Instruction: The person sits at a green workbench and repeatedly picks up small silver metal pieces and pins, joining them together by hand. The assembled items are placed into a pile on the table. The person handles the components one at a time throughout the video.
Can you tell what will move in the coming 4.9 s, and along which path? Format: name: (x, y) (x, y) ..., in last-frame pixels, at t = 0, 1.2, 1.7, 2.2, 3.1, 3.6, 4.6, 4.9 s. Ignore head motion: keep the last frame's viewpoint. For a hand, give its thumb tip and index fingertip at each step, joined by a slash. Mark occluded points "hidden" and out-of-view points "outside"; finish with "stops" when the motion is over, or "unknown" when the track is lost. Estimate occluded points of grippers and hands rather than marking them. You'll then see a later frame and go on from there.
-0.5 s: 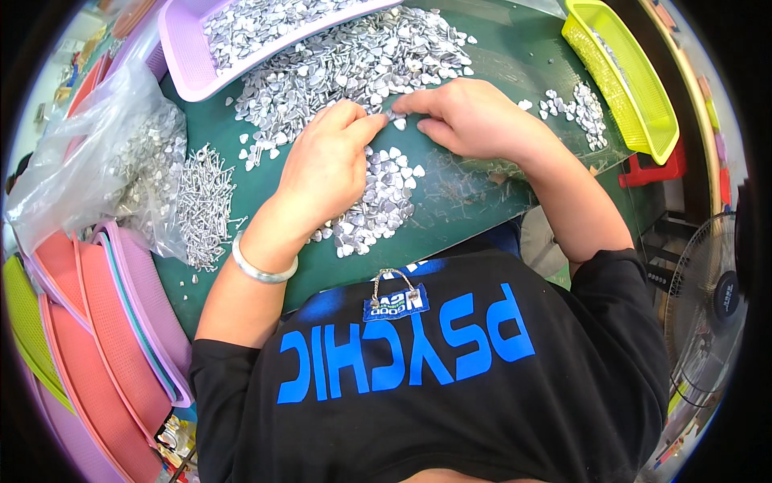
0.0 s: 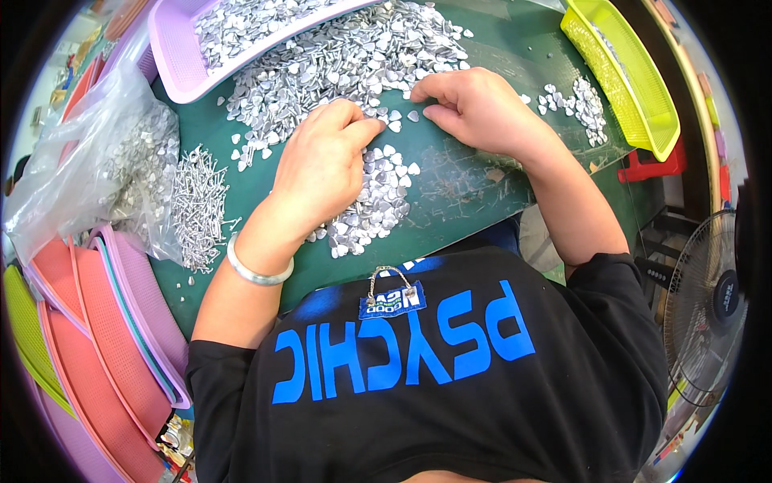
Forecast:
left hand: (353, 142)/(378, 126) (390, 131)/(386, 123) (371, 148)/(379, 140) (341, 127)/(352, 121) (353, 129)/(363, 121) (355, 132)/(358, 125) (338, 128)/(354, 111) (339, 129)/(354, 113)
right hand: (431, 114)/(419, 99) (416, 111)/(408, 110) (431, 113)/(417, 105) (420, 117)/(407, 109) (398, 114)/(390, 108) (395, 115)/(383, 107) (394, 123)/(382, 115) (381, 125)/(367, 115)

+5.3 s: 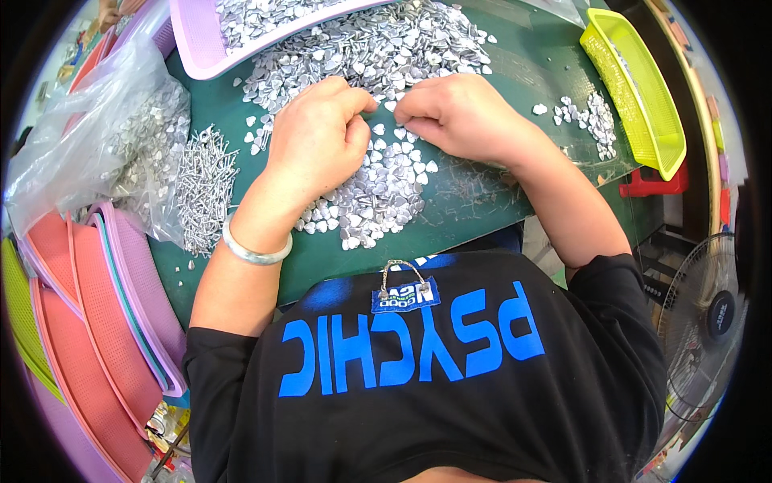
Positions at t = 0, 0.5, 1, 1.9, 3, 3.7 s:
left hand: (355, 118)/(369, 109) (365, 124)/(385, 111) (376, 142)/(391, 137) (370, 123)/(388, 116) (364, 124)/(384, 115) (376, 129)/(392, 121)
right hand: (412, 124)/(402, 119) (434, 128)/(415, 121) (421, 121)/(415, 115) (417, 98)/(404, 92) (431, 101)/(410, 91) (415, 105)/(406, 97)

